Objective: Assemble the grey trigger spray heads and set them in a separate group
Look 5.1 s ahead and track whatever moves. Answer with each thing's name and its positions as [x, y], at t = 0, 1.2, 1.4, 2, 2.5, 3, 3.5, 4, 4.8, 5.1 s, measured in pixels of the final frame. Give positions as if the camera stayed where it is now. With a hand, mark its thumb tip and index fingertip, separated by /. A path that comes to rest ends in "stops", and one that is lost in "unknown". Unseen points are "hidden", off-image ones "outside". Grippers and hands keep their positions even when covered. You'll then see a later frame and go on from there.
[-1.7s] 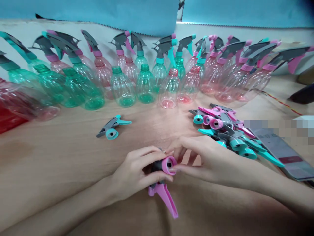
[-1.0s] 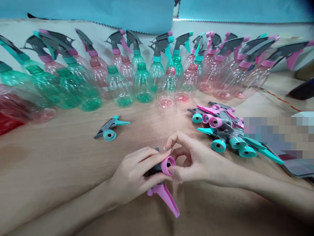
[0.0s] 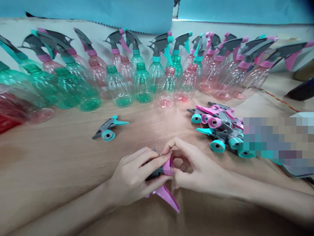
pink and grey spray head: [159, 180] [157, 179] [158, 181] [156, 168] [157, 171] [158, 170] [158, 172] [154, 164] [155, 166] [155, 166]
white gasket: hidden hidden hidden [162, 156] [163, 160] [164, 158] [162, 154] [160, 150] [162, 154] [162, 155]
left hand: [169, 175]/[168, 161] [168, 175]/[169, 158] [168, 176]/[171, 159] [163, 167]/[165, 152] [163, 168]/[164, 155] [162, 167]/[163, 154] [164, 169]/[169, 159] [159, 160]/[161, 144] [160, 160]/[164, 150] [161, 161]/[163, 153]
right hand: [171, 176]/[166, 160] [167, 169]/[162, 158] [167, 175]/[164, 159] [168, 162]/[167, 149] [162, 164]/[163, 151] [160, 158]/[161, 154] [167, 159]/[164, 151] [169, 149]/[170, 141] [171, 153]/[164, 154] [173, 159]/[166, 157]

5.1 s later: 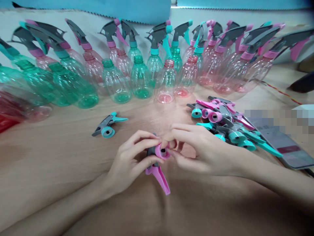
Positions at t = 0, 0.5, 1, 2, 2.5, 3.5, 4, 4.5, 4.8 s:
pink and grey spray head: [155, 161] [154, 160] [155, 164] [150, 149] [151, 148] [151, 151] [152, 154] stops
white gasket: [162, 150] hidden hidden [170, 137] [170, 136] [178, 144] [166, 138] [158, 141] [157, 143]
left hand: [161, 157]/[163, 148] [160, 154]/[162, 146] [163, 161]/[166, 152] [154, 142]/[154, 132] [155, 142]/[155, 133] [157, 146]/[156, 135] [157, 149]/[157, 137] stops
right hand: [173, 154]/[166, 152] [175, 149]/[166, 150] [172, 155]/[168, 157] [172, 143]/[169, 135] [170, 153]/[165, 137] [176, 147]/[179, 144] [171, 140]/[169, 140] [163, 137]/[163, 140] [164, 139]/[161, 145]

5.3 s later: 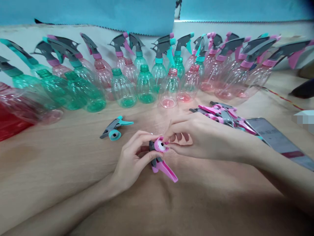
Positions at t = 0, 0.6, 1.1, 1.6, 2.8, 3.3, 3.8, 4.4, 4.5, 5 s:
pink and grey spray head: [158, 157] [156, 155] [157, 158] [158, 159] [149, 147] [111, 153] [114, 146] [105, 158] stops
teal and grey spray head: [223, 133] [223, 133] [223, 133] [223, 133] [223, 133] [223, 133] [234, 143] [221, 143] [210, 149] [177, 156]
left hand: [160, 152]/[162, 140] [160, 150]/[160, 140] [161, 153]/[163, 141] [162, 151]/[163, 140] [155, 145]/[156, 134] [122, 153]/[122, 142] [142, 147]/[145, 136] [194, 157]/[196, 150] [195, 158]/[194, 145] [167, 167]/[176, 166]
right hand: [173, 146]/[174, 149] [166, 147]/[172, 146] [172, 147]/[181, 149] [171, 145]/[168, 149] [175, 140]/[169, 140] [208, 131]/[201, 123] [232, 151]/[221, 138] [216, 153]/[205, 143] [208, 161]/[198, 147] [178, 177]/[168, 156]

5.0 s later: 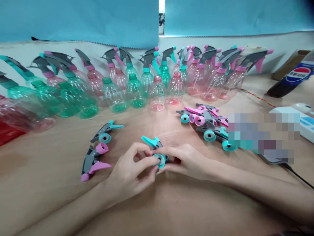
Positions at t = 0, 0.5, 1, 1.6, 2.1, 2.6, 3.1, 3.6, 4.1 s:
left hand: [152, 165]/[159, 163] [153, 170]/[161, 161] [155, 173]/[161, 162] [153, 168]/[162, 160] [155, 169]/[162, 162] [152, 167]/[159, 163] [153, 162]/[157, 163] [155, 169]/[162, 168] [152, 164]/[160, 166]
right hand: [162, 173]/[153, 155] [162, 174]/[154, 157] [164, 176]/[158, 167] stops

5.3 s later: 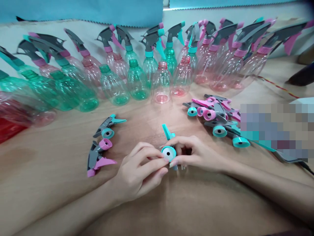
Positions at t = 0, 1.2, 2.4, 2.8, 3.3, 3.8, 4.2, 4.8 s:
teal and grey spray head: [171, 148] [171, 149] [172, 149] [160, 150] [120, 143] [122, 140] stops
teal and grey spray head: [192, 109] [192, 109] [192, 109] [192, 109] [192, 109] [192, 109] [192, 109] [187, 117]
left hand: [163, 168]/[169, 164] [162, 167]/[167, 163] [166, 172]/[173, 165] [143, 186]/[153, 182] [58, 209]/[67, 195] [92, 178]/[102, 170] [176, 172]/[183, 168] [180, 154]/[186, 153]
right hand: [169, 165]/[163, 152] [170, 168]/[163, 154] [171, 170]/[164, 155] [156, 174]/[152, 157] [106, 160]/[111, 145] [157, 134]/[157, 125] [198, 123]/[196, 104] [190, 119]/[186, 123]

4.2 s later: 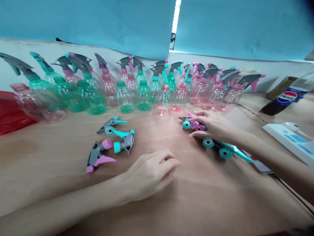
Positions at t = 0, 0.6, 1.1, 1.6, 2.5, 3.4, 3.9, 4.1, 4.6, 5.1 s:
teal and grey spray head: [187, 123] [183, 128] [163, 156] [159, 159] [166, 160] [166, 161] [167, 162] [167, 161] [168, 155] [164, 165]
white gasket: hidden hidden hidden [153, 151] [159, 152] [158, 153] [157, 154] [156, 154] [155, 155] [158, 152]
left hand: [171, 169]/[178, 167] [175, 155]/[181, 155] [163, 166]/[162, 149] [159, 157]/[156, 148] [152, 154]/[157, 151] [151, 153]/[159, 153] [154, 158]/[160, 155] [154, 154]/[159, 155] [148, 149]/[152, 152] [152, 153]/[156, 153]
right hand: [192, 133]/[191, 119] [185, 130]/[181, 132] [165, 155]/[166, 160] [159, 162]/[148, 155] [159, 163]/[151, 148] [158, 165]/[151, 156] [158, 166]/[151, 155] [158, 166]/[152, 159] [160, 158]/[153, 146] [160, 169]/[156, 154]

